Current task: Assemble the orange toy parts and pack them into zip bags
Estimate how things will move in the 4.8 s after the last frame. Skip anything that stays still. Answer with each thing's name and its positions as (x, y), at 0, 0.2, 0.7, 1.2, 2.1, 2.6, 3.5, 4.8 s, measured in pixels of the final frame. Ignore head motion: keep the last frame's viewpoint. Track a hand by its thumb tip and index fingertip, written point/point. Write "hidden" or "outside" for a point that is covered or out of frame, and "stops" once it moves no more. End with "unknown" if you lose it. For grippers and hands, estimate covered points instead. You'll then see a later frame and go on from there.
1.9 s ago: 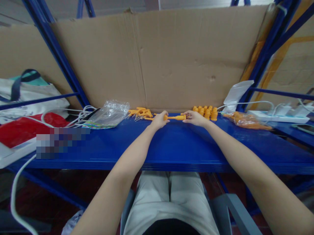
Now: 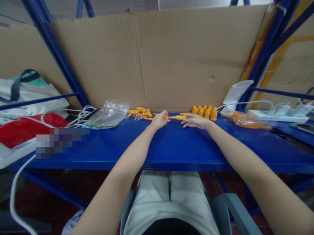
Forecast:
orange bell-shaped sleeve: (180, 117) (180, 118) (180, 118) (180, 117) (180, 118) (180, 118) (180, 117) (187, 115)
left hand: (168, 121)/(168, 116) (168, 121)/(167, 116) (168, 121)/(168, 116) (168, 121)/(168, 117) (169, 121)/(168, 117) (169, 120)/(168, 117) (169, 120)/(168, 117) (155, 121)/(157, 118)
right hand: (182, 119)/(180, 117) (182, 117)/(181, 120) (182, 113)/(181, 118) (181, 113)/(183, 121) (182, 110)/(184, 122) (185, 107)/(181, 121) (183, 111)/(180, 118) (185, 118)/(182, 116)

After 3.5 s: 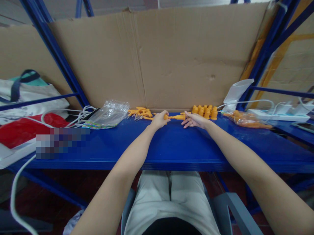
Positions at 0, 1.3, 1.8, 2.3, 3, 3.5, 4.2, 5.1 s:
orange bell-shaped sleeve: (180, 117) (187, 115) hidden hidden hidden hidden hidden (191, 118)
left hand: (169, 120)/(168, 116) (155, 120)/(157, 117) (154, 122)/(158, 118) (157, 122)/(162, 118) (156, 121)/(159, 116) (160, 115)/(164, 112) (163, 121)/(163, 122) (160, 122)/(158, 119)
right hand: (183, 111)/(180, 118) (185, 117)/(182, 116) (184, 119)/(182, 116) (184, 119)/(182, 117) (184, 119)/(182, 118) (184, 120)/(182, 117) (184, 119)/(181, 116) (208, 114)/(209, 111)

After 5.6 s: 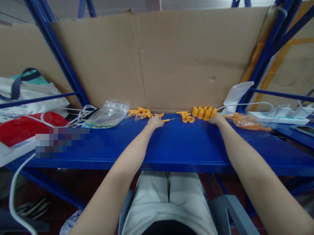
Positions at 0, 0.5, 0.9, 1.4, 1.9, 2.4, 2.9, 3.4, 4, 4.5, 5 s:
orange bell-shaped sleeve: hidden hidden (187, 117) (184, 118) (182, 118) stops
left hand: (162, 123)/(162, 123) (165, 120)/(164, 115) (166, 121)/(166, 116) stops

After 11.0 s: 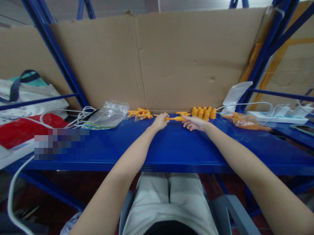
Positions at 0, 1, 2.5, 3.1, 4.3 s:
orange T-handle with metal spiral: (169, 119) (169, 119) (169, 116) (180, 113) (179, 112)
orange bell-shaped sleeve: (180, 119) (179, 119) (179, 117) (187, 113) (179, 118)
left hand: (168, 121)/(169, 118) (170, 120)/(169, 119) (167, 119)/(168, 115) (169, 122)/(171, 116) (156, 123)/(156, 115)
right hand: (181, 115)/(182, 122) (182, 116)/(182, 122) (179, 116)/(180, 117) (187, 117)/(186, 114) (189, 122)/(187, 113)

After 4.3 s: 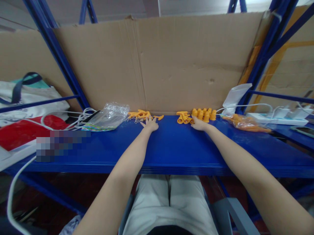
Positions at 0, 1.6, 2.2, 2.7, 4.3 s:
orange T-handle with metal spiral: (159, 117) (168, 124) stops
left hand: (156, 124)/(156, 117) (168, 123)/(168, 124) (163, 125)/(164, 119) (159, 125)/(162, 119) (162, 125)/(164, 124)

